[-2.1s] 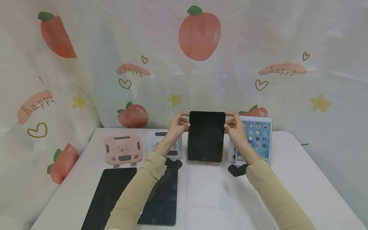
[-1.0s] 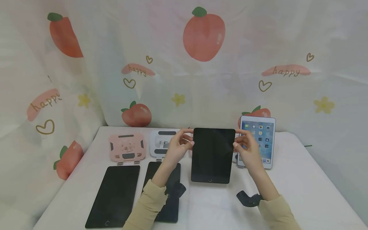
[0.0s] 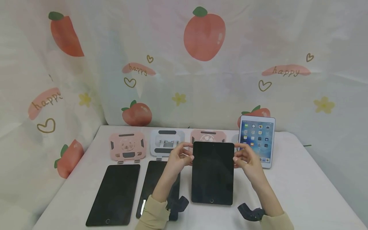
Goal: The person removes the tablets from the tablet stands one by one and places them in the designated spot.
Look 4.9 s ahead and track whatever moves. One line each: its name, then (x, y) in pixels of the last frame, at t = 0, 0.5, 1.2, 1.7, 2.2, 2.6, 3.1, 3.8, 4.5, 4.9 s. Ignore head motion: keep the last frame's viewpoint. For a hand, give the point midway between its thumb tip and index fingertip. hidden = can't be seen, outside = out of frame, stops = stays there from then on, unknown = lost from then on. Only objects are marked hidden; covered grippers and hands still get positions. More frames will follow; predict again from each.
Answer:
black tablet: (213, 173) (211, 176) (211, 181) (210, 185) (209, 188) (209, 191) (209, 193) stops
left hand: (200, 151) (200, 153) (199, 158) (197, 161) (197, 163) (196, 165) (196, 168) (196, 168) (198, 167) (205, 167)
right hand: (240, 150) (238, 154) (236, 157) (233, 160) (232, 163) (231, 165) (232, 167) (231, 169) (232, 167) (234, 166)

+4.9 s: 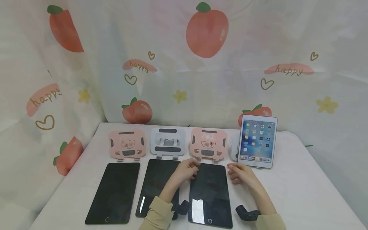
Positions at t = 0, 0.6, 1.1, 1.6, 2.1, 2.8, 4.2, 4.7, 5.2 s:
left hand: (205, 166) (215, 168) (224, 160) (233, 154) (239, 143) (240, 131) (246, 125) stops
right hand: (235, 165) (247, 162) (269, 158) (279, 151) (286, 140) (286, 129) (282, 127) (282, 128) (286, 128)

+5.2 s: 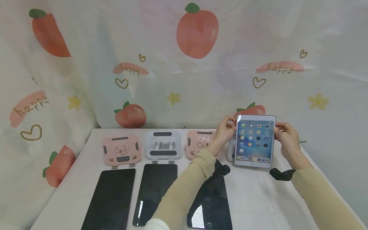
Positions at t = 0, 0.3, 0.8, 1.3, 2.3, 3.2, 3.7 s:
white tablet with lit screen: (255, 141) (256, 143) (257, 151) (260, 161) (262, 186) (263, 194) (263, 195)
left hand: (242, 125) (243, 125) (242, 132) (245, 140) (243, 163) (243, 170) (245, 172)
right hand: (280, 126) (281, 127) (283, 133) (286, 142) (281, 162) (281, 171) (280, 173)

